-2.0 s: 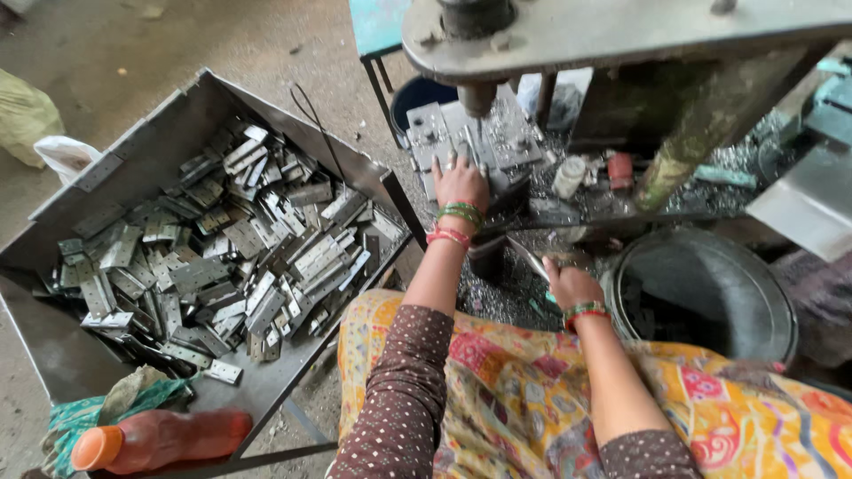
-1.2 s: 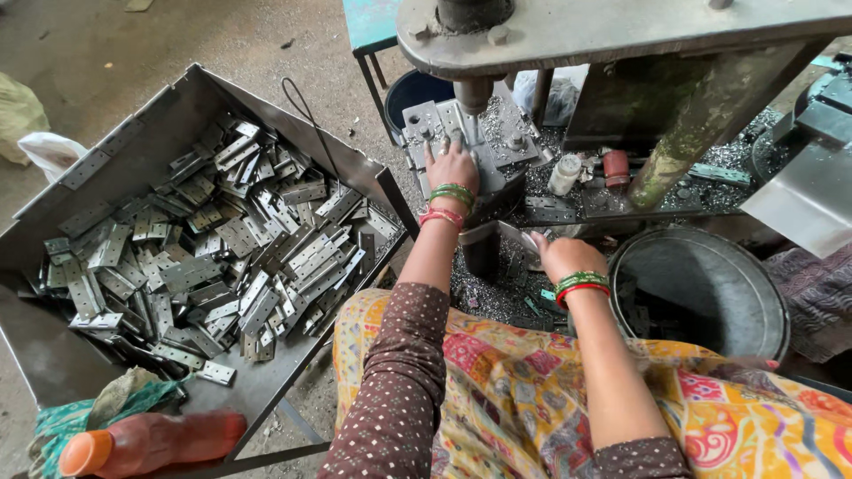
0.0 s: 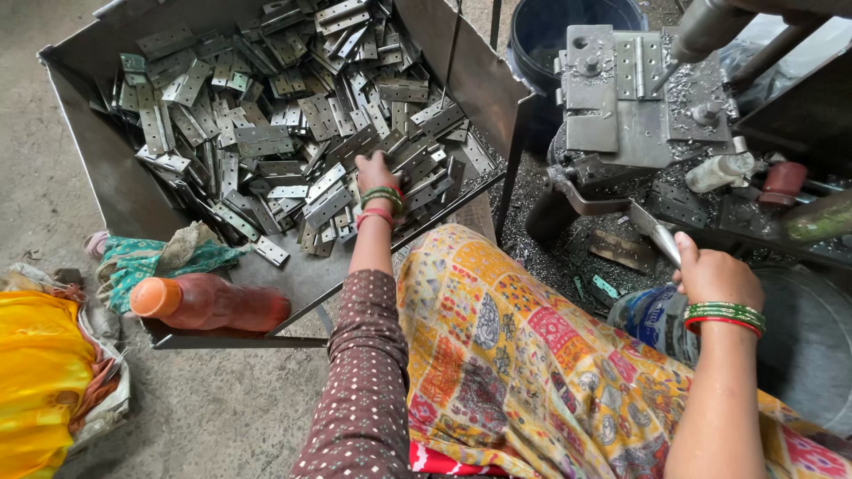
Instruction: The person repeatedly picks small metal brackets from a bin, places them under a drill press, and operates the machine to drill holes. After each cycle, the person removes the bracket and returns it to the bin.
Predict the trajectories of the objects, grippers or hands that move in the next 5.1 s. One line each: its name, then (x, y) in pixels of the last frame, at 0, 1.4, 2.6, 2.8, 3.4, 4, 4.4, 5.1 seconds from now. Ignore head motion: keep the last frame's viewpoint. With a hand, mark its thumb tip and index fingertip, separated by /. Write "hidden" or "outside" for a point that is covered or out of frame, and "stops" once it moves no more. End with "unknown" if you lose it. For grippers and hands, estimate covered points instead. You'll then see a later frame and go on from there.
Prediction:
drill press lever handle: (655, 233) (625, 258) (638, 240) (640, 226) (648, 235) (651, 231) (651, 232) (631, 234)
metal hinge bracket: (377, 154) (621, 130) (636, 78) (634, 64) (647, 148) (613, 118) (636, 130) (628, 113)
left hand: (398, 174)/(382, 157) (626, 154)/(618, 134) (623, 118)/(616, 120) (627, 110)/(618, 115) (626, 186)/(629, 168) (616, 139)/(629, 110) (632, 164)/(624, 135) (626, 143)/(611, 144)
right hand: (683, 237)/(679, 283) (658, 268)/(643, 302) (674, 242)/(656, 280) (673, 240)/(665, 278) (691, 227)/(680, 273) (691, 226)/(678, 272) (686, 227)/(676, 272) (660, 244)/(656, 288)

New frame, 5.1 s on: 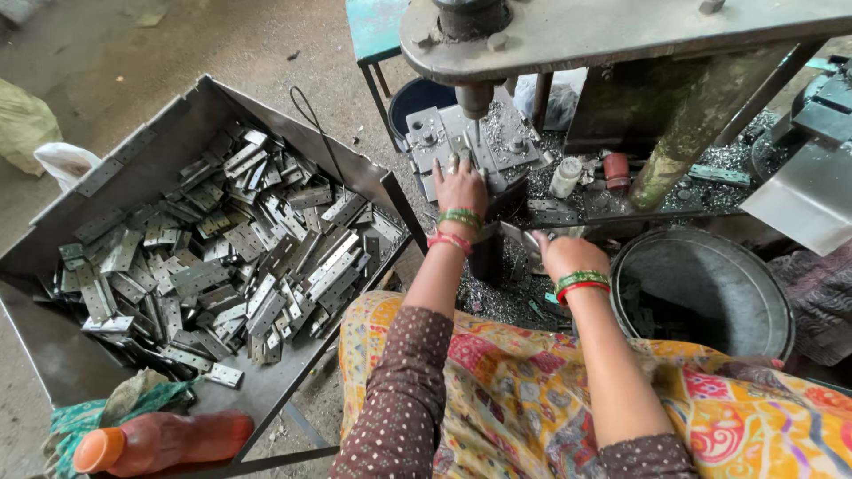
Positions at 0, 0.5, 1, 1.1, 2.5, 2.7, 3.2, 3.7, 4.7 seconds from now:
drill press lever handle: (520, 237) (524, 234) (523, 234) (528, 236) (535, 229) (543, 241) (542, 233) (535, 229) (523, 231)
metal hinge bracket: (470, 150) (467, 137) (463, 127) (464, 119) (466, 113) (464, 107) (461, 121) stops
metal hinge bracket: hidden hidden hidden hidden hidden hidden hidden (332, 260) (473, 158)
left hand: (480, 172)/(473, 175) (474, 166)/(472, 167) (477, 159)/(471, 164) (477, 152)/(471, 157) (480, 149)/(480, 155) (480, 148)/(484, 153) (349, 266)/(338, 251) (348, 283)/(337, 258) (499, 175)/(475, 166)
right hand: (542, 238)/(559, 273) (546, 238)/(561, 272) (547, 236)/(560, 268) (549, 237)/(562, 267) (557, 228)/(571, 265) (565, 243)/(571, 281) (560, 227)/(577, 268) (554, 226)/(572, 265) (542, 229)/(559, 258)

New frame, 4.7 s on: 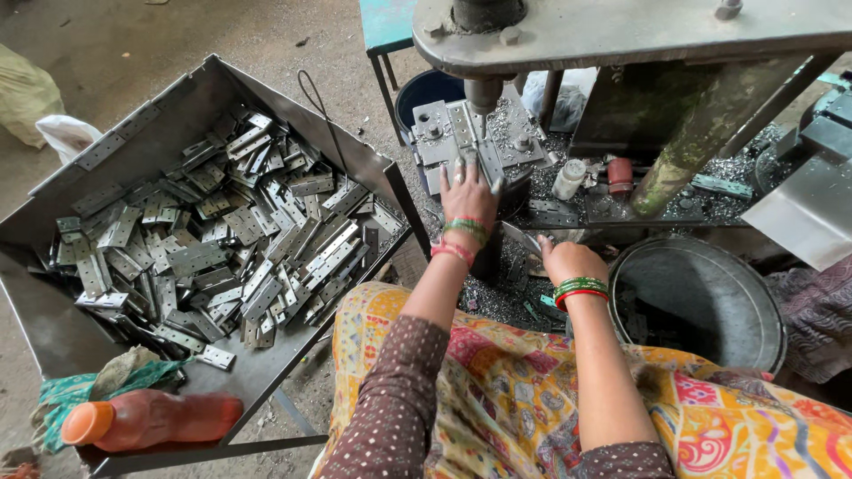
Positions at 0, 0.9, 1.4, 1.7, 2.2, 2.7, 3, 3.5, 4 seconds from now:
metal hinge bracket: (466, 124) (460, 103) hidden hidden hidden hidden hidden hidden hidden
metal hinge bracket: (477, 162) (472, 143) (466, 127) (468, 122) (480, 162) (472, 146) (461, 163) (477, 150) (475, 154)
left hand: (502, 181)/(478, 171) (482, 166)/(473, 168) (479, 161)/(473, 166) (478, 148)/(474, 154) (484, 205)/(482, 200) (480, 162)/(482, 155) (468, 188)/(449, 176) (493, 162)/(474, 153) (489, 182)/(476, 178)
right hand: (542, 237)/(558, 266) (550, 253)/(554, 285) (551, 253)/(555, 286) (552, 242)/(561, 275) (549, 235)/(561, 269) (547, 235)/(560, 270) (546, 234)/(557, 269) (552, 240)/(557, 277) (547, 247)/(555, 281)

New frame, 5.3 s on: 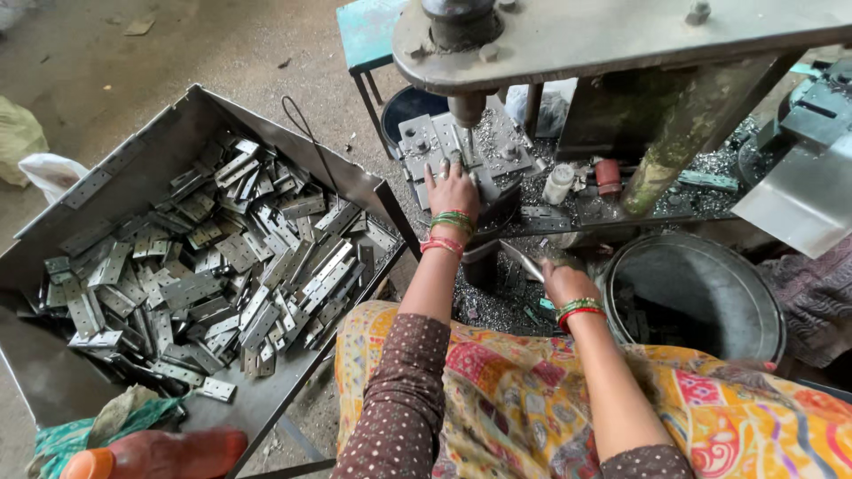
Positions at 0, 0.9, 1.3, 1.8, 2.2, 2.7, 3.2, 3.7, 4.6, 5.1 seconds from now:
drill press lever handle: (522, 259) (527, 245) (527, 244) (521, 244) stops
metal hinge bracket: (455, 144) (454, 134) (454, 134) (454, 134) (454, 134) (454, 134) (445, 121) (443, 111) hidden hidden
metal hinge bracket: hidden hidden (316, 274) (317, 238) (460, 176) (463, 163) (459, 156) (457, 143) (453, 142) (474, 169)
left hand: (470, 174)/(466, 176) (336, 288)/(327, 259) (331, 290)/(326, 270) (325, 247)/(313, 234) (469, 196)/(447, 180) (482, 174)/(466, 172) (479, 177)/(466, 179) (469, 165)/(463, 169) (468, 175)/(466, 178) (477, 184)/(464, 176)
right hand: (546, 256)/(550, 293) (548, 242)/(563, 280) (546, 242)/(561, 279) (542, 244)/(556, 280) (539, 243)/(554, 273) stops

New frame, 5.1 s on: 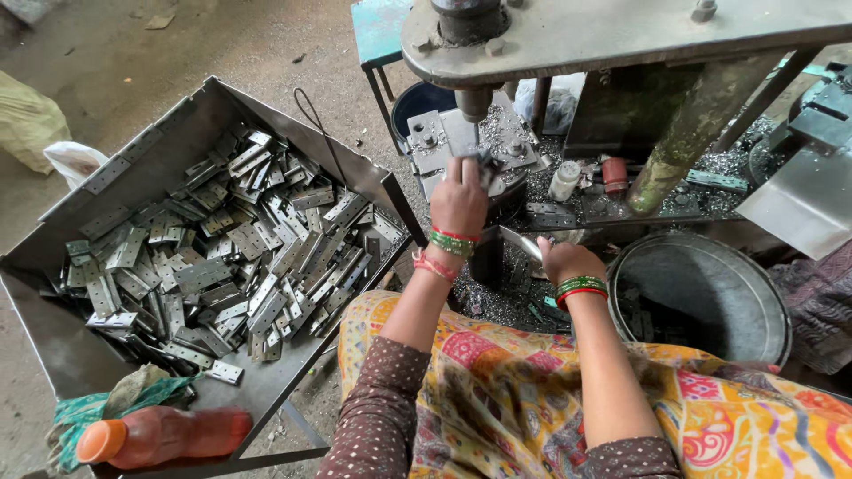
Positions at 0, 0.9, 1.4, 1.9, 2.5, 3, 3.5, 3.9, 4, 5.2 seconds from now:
drill press lever handle: (520, 241) (526, 245) (520, 244) (522, 241) (527, 258) (530, 255) (525, 239) (523, 235) (522, 236) (524, 249)
metal hinge bracket: (479, 162) (472, 150) (471, 162) (469, 150) (462, 134) (461, 122) stops
metal hinge bracket: hidden hidden hidden hidden hidden hidden hidden (325, 236) (330, 224) (468, 160)
left hand: (482, 176)/(469, 169) (479, 172)/(469, 162) (490, 183)/(473, 180) (484, 173)/(475, 176) (472, 161)/(467, 160) (478, 146)/(469, 156) (344, 232)/(329, 222) (336, 236)/(336, 235) (339, 232)/(336, 226) (483, 173)/(468, 167)
right hand: (542, 237)/(554, 267) (550, 239)/(554, 271) (544, 244)/(554, 276) (546, 243)/(559, 273) (553, 256)/(550, 290) (552, 248)/(556, 284) (544, 235)/(561, 276) (542, 233)/(556, 273) (543, 234)/(555, 276) (543, 243)/(550, 285)

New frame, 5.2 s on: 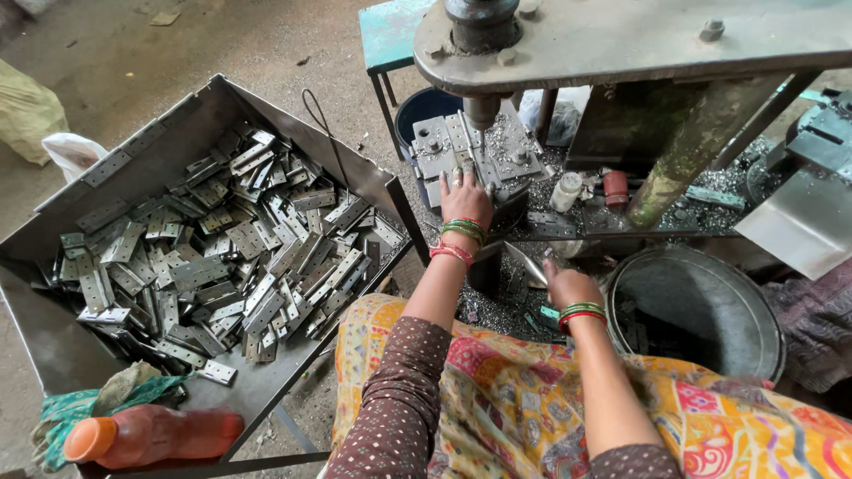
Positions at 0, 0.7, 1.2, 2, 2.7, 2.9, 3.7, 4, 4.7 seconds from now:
metal hinge bracket: (474, 170) (470, 163) (467, 157) (465, 135) (464, 144) (461, 139) (465, 163) (462, 173) (471, 170)
left hand: (488, 183)/(473, 177) (481, 191)/(476, 191) (475, 192)/(474, 194) (479, 160)/(471, 166) (490, 182)/(469, 170) (480, 168)/(466, 168) (473, 183)/(471, 174) (466, 199)/(449, 173) (485, 195)/(473, 192)
right hand: (546, 255)/(550, 297) (544, 266)/(549, 302) (543, 268)/(547, 309) (548, 264)/(552, 305) (540, 249)/(553, 281) (539, 248)/(552, 278) (539, 249)/(545, 285) (539, 250)/(545, 284) (545, 273)/(549, 306)

